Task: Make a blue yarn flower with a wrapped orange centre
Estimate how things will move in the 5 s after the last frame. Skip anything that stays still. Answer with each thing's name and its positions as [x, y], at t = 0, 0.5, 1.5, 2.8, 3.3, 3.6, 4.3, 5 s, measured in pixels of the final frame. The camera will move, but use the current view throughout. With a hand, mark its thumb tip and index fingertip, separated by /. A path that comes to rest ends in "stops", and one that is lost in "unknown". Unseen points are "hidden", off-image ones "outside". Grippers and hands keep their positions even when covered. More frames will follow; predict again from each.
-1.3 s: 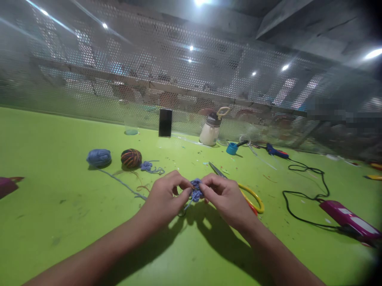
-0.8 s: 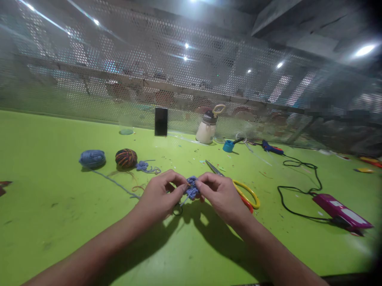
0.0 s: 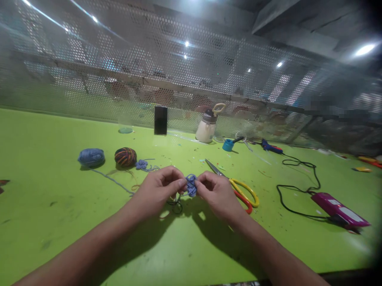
blue yarn flower with orange centre: [191, 187] [185, 195] [181, 196] [184, 189] [180, 185] [182, 195] [184, 196] [186, 195]
left hand: [187, 181]/[185, 188] [185, 182]/[184, 187] [183, 189]/[188, 183] [185, 191]/[184, 193] [183, 181]/[182, 185] [186, 189]/[185, 194] [186, 189]/[185, 202] [187, 189]/[188, 187]
right hand: [194, 182]/[195, 190] [189, 186]/[195, 195] [191, 188]/[192, 193] [188, 187]/[182, 186] [200, 180]/[194, 180] [192, 195]/[183, 193] [188, 194]/[190, 200] [186, 192]/[188, 196]

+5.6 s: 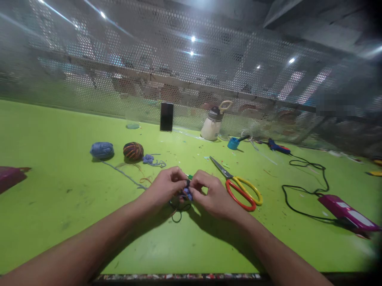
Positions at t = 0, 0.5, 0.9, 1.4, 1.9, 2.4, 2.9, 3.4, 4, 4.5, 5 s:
blue yarn flower with orange centre: [187, 191] [186, 194] [185, 193] [185, 196] [185, 197] [184, 196] [184, 196] [184, 201] [183, 197] [186, 194] [184, 197]
left hand: [190, 183]/[187, 183] [185, 187]/[184, 185] [189, 185]/[187, 182] [186, 186]/[186, 184] [186, 188]/[193, 189] [187, 188]/[188, 185] [187, 192]/[190, 187] [184, 189]/[190, 190] [184, 189]/[186, 183] [194, 188]/[185, 184] [191, 190]/[184, 187]

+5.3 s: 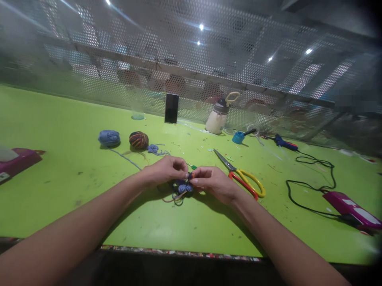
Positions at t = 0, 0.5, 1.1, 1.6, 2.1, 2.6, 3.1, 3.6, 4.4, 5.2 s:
blue yarn flower with orange centre: [185, 186] [184, 190] [185, 192] [188, 196] [188, 199] [188, 201] [189, 200] [189, 196] [184, 199] [190, 182]
left hand: [192, 178]/[188, 175] [194, 181]/[186, 184] [190, 180]/[184, 184] [190, 186]/[187, 190] [194, 186]/[189, 193] [192, 193]/[186, 198] [192, 192]/[186, 193] [191, 188]/[187, 192] [180, 178]/[180, 174] [191, 174]/[194, 176]
right hand: [190, 184]/[192, 180] [187, 189]/[191, 186] [185, 189]/[188, 187] [187, 193]/[192, 195] [187, 194]/[193, 196] [188, 197]/[191, 200] [189, 195]/[191, 198] [197, 184]/[193, 182] [188, 195]/[187, 194] [197, 181]/[199, 181]

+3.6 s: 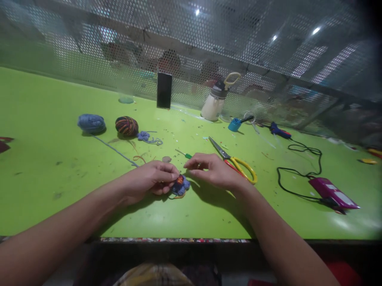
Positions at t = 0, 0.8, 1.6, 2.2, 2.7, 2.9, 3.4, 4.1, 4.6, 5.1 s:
blue yarn flower with orange centre: [181, 185] [176, 188] [183, 172] [184, 170] [182, 180] [181, 182] [180, 184] [184, 179] [183, 181] [184, 183]
left hand: [183, 177]/[179, 181] [172, 168]/[172, 164] [183, 163]/[187, 165] [185, 168]/[186, 166] [180, 177]/[180, 178] [181, 177]/[179, 178] [176, 181]/[175, 181] [180, 181]/[178, 182] [174, 180]/[175, 182] [176, 182]/[179, 185]
right hand: [190, 173]/[186, 171] [180, 183]/[180, 182] [190, 171]/[192, 171] [193, 164]/[186, 166] [189, 182]/[185, 180] [187, 181]/[184, 187] [186, 183]/[181, 183] [189, 172]/[189, 180] [193, 166]/[190, 174] [191, 173]/[193, 180]

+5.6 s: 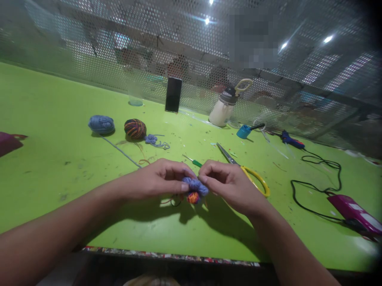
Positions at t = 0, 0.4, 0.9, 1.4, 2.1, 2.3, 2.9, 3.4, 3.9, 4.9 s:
blue yarn flower with orange centre: [195, 189] [194, 186] [192, 179] [186, 170] [184, 181] [186, 177] [187, 169] [187, 169] [187, 173] [188, 173]
left hand: [194, 190]/[200, 191] [194, 182]/[199, 181] [194, 191]/[195, 176] [192, 182]/[193, 164] [190, 193]/[200, 179] [189, 189]/[197, 173] [187, 180]/[193, 162] [190, 181]/[195, 164] [191, 184]/[198, 169] [191, 182]/[195, 165]
right hand: [200, 180]/[203, 187] [201, 177]/[203, 183] [200, 180]/[200, 184] [199, 174]/[199, 176] [192, 182]/[187, 182] [193, 183]/[190, 174] [190, 182]/[192, 172] [196, 178]/[198, 175] [193, 172]/[190, 172] [195, 172]/[196, 170]

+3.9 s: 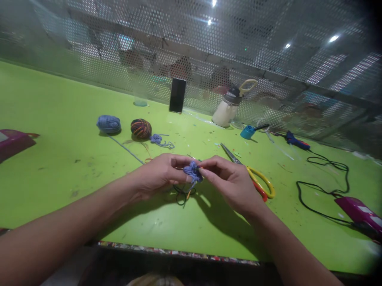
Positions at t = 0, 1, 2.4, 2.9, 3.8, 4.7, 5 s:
blue yarn flower with orange centre: [193, 172] [194, 171] [195, 171] [195, 170] [195, 167] [193, 177] [190, 180]
left hand: [197, 182]/[204, 168] [197, 181]/[201, 164] [196, 180]/[194, 163] [195, 179]/[195, 163] [195, 175]/[193, 160] [188, 181]/[195, 171] [187, 183]/[194, 174]
right hand: [199, 171]/[196, 170] [201, 171]/[201, 168] [204, 168]/[203, 168] [204, 169]/[203, 169] [202, 172]/[204, 170] [200, 176]/[195, 165] [203, 177]/[196, 173]

